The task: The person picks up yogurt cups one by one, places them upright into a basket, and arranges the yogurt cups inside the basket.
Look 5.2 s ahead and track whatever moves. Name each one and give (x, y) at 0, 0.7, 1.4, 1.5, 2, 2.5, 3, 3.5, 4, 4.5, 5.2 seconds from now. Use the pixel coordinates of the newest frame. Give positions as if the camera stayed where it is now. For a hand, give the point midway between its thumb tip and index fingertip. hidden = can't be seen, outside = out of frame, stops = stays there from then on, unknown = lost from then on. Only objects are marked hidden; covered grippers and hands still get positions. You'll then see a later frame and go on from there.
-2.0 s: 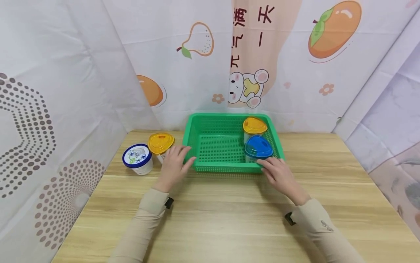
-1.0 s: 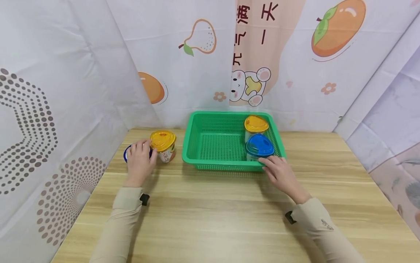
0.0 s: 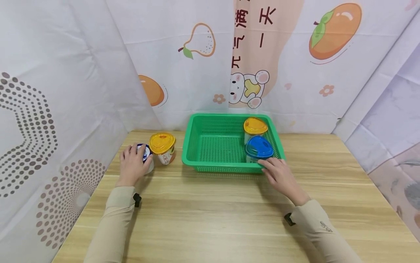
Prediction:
white yogurt cup with dark blue rim: (140, 159) (140, 159) (139, 158) (139, 157) (137, 158) (132, 152) (132, 142) (146, 129) (169, 123) (191, 121) (205, 121)
left hand: (144, 151) (143, 149) (144, 149) (144, 148) (142, 148) (135, 142) (139, 130) (154, 118) (178, 114) (200, 113) (214, 114)

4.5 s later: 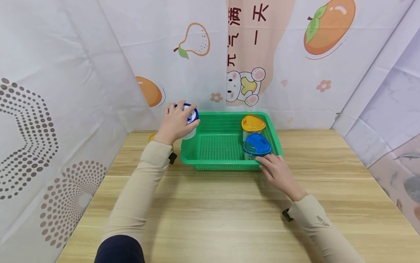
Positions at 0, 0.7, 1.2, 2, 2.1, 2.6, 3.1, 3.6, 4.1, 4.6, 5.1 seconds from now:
white yogurt cup with dark blue rim: (187, 121) (201, 120) (209, 120) (212, 122) (212, 122) (213, 125) (213, 127) (213, 130) stops
left hand: (196, 112) (211, 113) (218, 113) (221, 115) (221, 115) (221, 116) (221, 120) (221, 123) stops

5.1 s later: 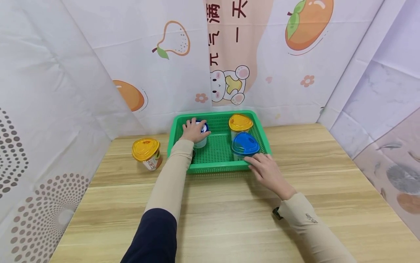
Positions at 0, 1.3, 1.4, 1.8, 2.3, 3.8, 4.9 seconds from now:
left hand: (207, 126) (202, 118) (202, 117) (194, 117) (177, 122) (154, 142) (153, 145)

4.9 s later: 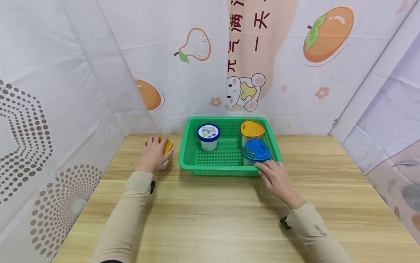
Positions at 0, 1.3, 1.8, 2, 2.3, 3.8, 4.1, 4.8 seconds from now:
yogurt cup with yellow lid: (161, 152) (164, 137) (176, 132) (181, 131) (189, 132) (207, 143) (209, 145) (209, 150)
left hand: (167, 144) (170, 129) (185, 124) (190, 123) (198, 122) (216, 135) (218, 139) (218, 144)

